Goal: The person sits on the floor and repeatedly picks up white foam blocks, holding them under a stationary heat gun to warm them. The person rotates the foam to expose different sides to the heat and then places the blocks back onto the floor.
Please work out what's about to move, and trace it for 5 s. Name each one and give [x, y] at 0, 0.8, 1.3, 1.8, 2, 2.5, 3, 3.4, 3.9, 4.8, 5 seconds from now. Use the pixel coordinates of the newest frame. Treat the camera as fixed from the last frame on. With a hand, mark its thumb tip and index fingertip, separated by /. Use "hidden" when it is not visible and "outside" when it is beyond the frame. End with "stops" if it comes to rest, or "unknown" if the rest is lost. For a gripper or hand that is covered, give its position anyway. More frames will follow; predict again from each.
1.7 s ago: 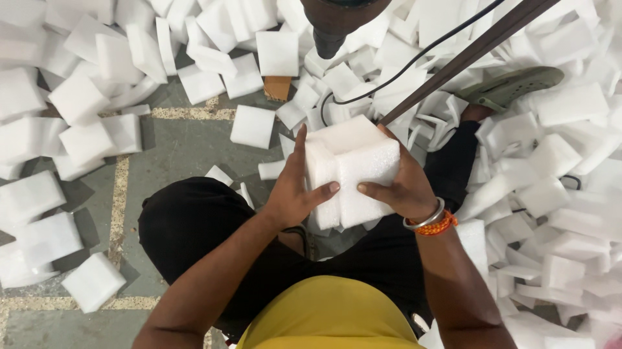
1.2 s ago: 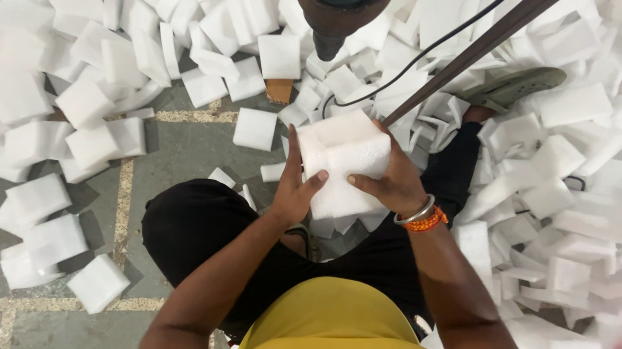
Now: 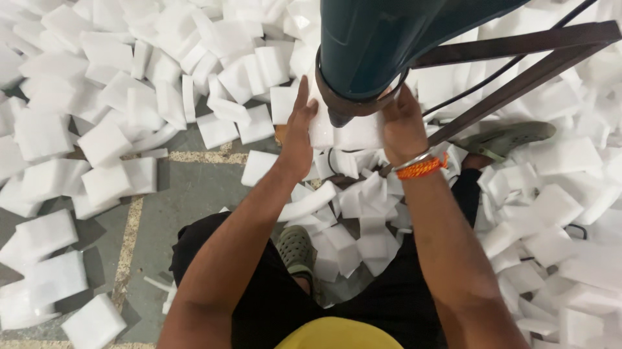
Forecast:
white foam corner block: [348, 121] [351, 165] [360, 197] [364, 186] [351, 196] [353, 190] [350, 153] [348, 152] [352, 181] hidden hidden
left hand: [314, 105]/[306, 79] [322, 162]/[310, 133] [332, 199]/[321, 164] [337, 221]/[322, 167] [329, 202]/[315, 181] [338, 207]/[315, 146] [304, 152]/[310, 130] [309, 159]/[318, 139] [325, 194]/[305, 148] outside outside
right hand: [379, 97]/[377, 77] [365, 151]/[382, 130] [379, 187]/[392, 164] [397, 197]/[409, 159] [385, 229]/[403, 176] [383, 165]/[382, 152] [398, 130]/[398, 113] [387, 125]/[393, 110] [387, 182]/[406, 158] [364, 224]/[371, 217] [363, 225]/[369, 218]

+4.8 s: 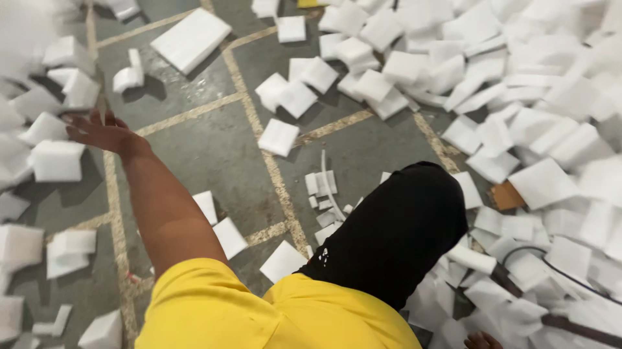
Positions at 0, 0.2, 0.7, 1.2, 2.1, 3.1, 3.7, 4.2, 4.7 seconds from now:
flat white foam square: [466, 190] [466, 190] [466, 190] [468, 180] [519, 192] outside outside stops
left hand: [159, 110]/[149, 118] [174, 120]/[158, 119] [391, 170]/[384, 171] [431, 199]/[434, 179] [472, 184]/[482, 206] outside/[505, 331] [423, 319]/[458, 297] stops
right hand: [466, 303]/[472, 308] [466, 303]/[470, 306] outside/[490, 336] [477, 317]/[480, 314] [468, 325]/[469, 325] [470, 348]/[461, 332] outside outside outside

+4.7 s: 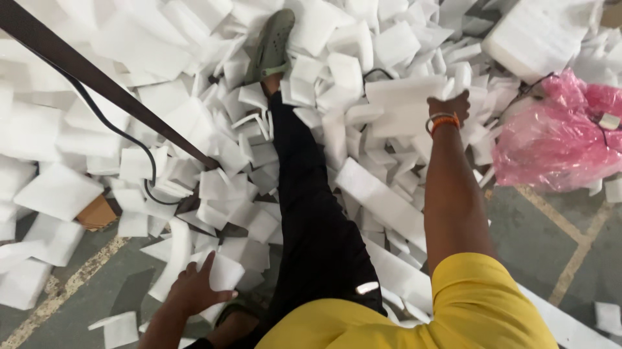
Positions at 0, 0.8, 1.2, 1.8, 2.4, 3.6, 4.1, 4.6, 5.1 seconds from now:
flat white foam square: [224, 278] [223, 270] [220, 272] [208, 261] [181, 251] [129, 292] [167, 270] [139, 289] [122, 292]
L-shaped white foam piece: [408, 105] [345, 109] [321, 147] [359, 132] [206, 238] [125, 304] [157, 277] [132, 300] [117, 290]
left hand: [234, 296]/[211, 249] [234, 295]/[214, 248] [236, 291]/[210, 243] [233, 269]/[199, 223] [181, 243]/[198, 211] [158, 282]/[133, 232] [168, 254]/[151, 233] [181, 269]/[136, 236] [145, 268]/[123, 238]
right hand: [427, 99]/[466, 89] [372, 142]/[381, 122] [350, 144]/[358, 141] [373, 140]/[396, 117] [266, 213]/[260, 174] [218, 252]/[216, 204] [234, 229]/[228, 194] [218, 251]/[214, 201] [195, 230]/[189, 196]

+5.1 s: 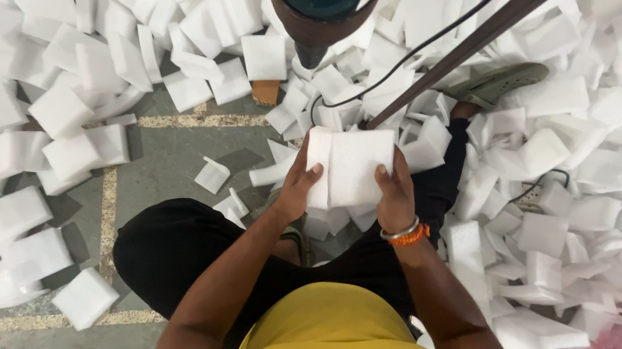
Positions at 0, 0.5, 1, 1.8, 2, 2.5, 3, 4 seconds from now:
flat white foam square: [319, 168] [292, 105] [277, 50] [299, 133] [303, 149] [310, 154] [305, 145] [294, 75]
L-shaped white foam piece: [362, 168] [344, 101] [331, 77] [342, 132] [346, 147] [348, 150] [351, 151] [339, 72]
left hand: [323, 164]/[312, 131] [283, 95]/[296, 76] [263, 30]/[272, 2] [293, 130]/[276, 87] [301, 146]/[284, 105] [312, 171]/[290, 111] [319, 183]/[285, 113] [285, 70]/[286, 61]
right hand: [378, 169]/[382, 141] [366, 90]/[359, 71] [358, 42]/[364, 13] [357, 124]/[368, 93] [358, 141]/[367, 110] [362, 140]/[369, 118] [372, 166]/[388, 116] [364, 55]/[369, 39]

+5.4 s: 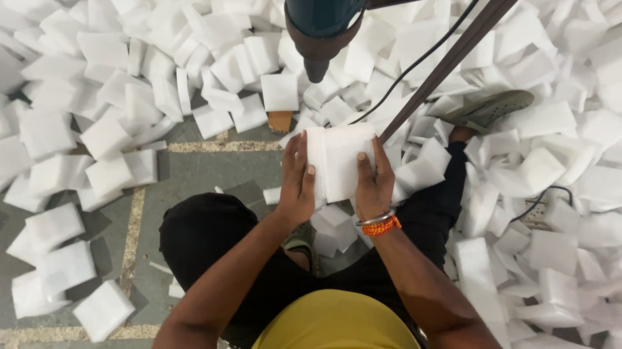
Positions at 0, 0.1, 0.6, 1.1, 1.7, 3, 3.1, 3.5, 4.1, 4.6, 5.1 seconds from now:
flat white foam square: [316, 167] [317, 167] [314, 172] [318, 160] [283, 115] [109, 185] [97, 232] hidden hidden hidden hidden
L-shaped white foam piece: [350, 161] [350, 162] [353, 169] [358, 166] [331, 132] [150, 173] [145, 230] hidden hidden hidden hidden
L-shaped white foam piece: [424, 166] [424, 166] [424, 166] [424, 166] [424, 166] [424, 166] [424, 166] [424, 166] [424, 166] [424, 166] [432, 153]
left hand: [312, 167]/[303, 136] [313, 167]/[305, 136] [325, 209]/[299, 146] [303, 202]/[308, 162] [285, 136]/[285, 122] [116, 189]/[92, 199] [76, 227]/[53, 238] outside [230, 162]/[222, 137] [327, 229]/[328, 204] [331, 225]/[330, 206]
right hand: [362, 157]/[371, 137] [363, 158]/[373, 139] [385, 166]/[363, 162] [365, 158]/[365, 146] [343, 117]/[345, 112] [350, 176]/[347, 177] [348, 182]/[347, 188] [320, 188]/[322, 191] [397, 193]/[396, 191] [449, 158]/[458, 166] [437, 156]/[446, 152]

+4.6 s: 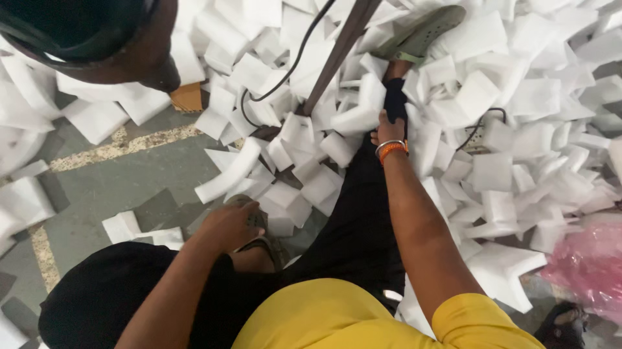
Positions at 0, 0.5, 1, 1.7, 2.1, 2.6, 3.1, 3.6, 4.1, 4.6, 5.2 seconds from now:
L-shaped white foam piece: [361, 109] [360, 113] [378, 76] [400, 139] [331, 153] [307, 148] [258, 174] [238, 177] [234, 162] [203, 89] [208, 110]
flat white foam square: hidden hidden hidden [394, 114] [307, 167] [236, 160] [245, 179] [228, 180] [224, 165] [170, 85] [190, 124]
left hand: [260, 233]/[256, 203] [268, 222]/[264, 199] [286, 239]/[283, 207] [296, 236]/[295, 204] [274, 191]/[270, 153] [234, 176]/[220, 154] [235, 190]/[224, 151] [240, 185]/[212, 142] [218, 160]/[202, 127] [143, 66]/[172, 45] [164, 107]/[187, 87]
right hand: [381, 111]/[393, 117] [368, 113]/[377, 105] [334, 69]/[349, 69] [404, 135]/[408, 133] [327, 177]/[326, 151] [318, 157]/[328, 137] [282, 175]/[298, 133] [277, 173]/[286, 132] [275, 156]/[283, 119] [245, 54]/[245, 23] [240, 104]/[254, 60]

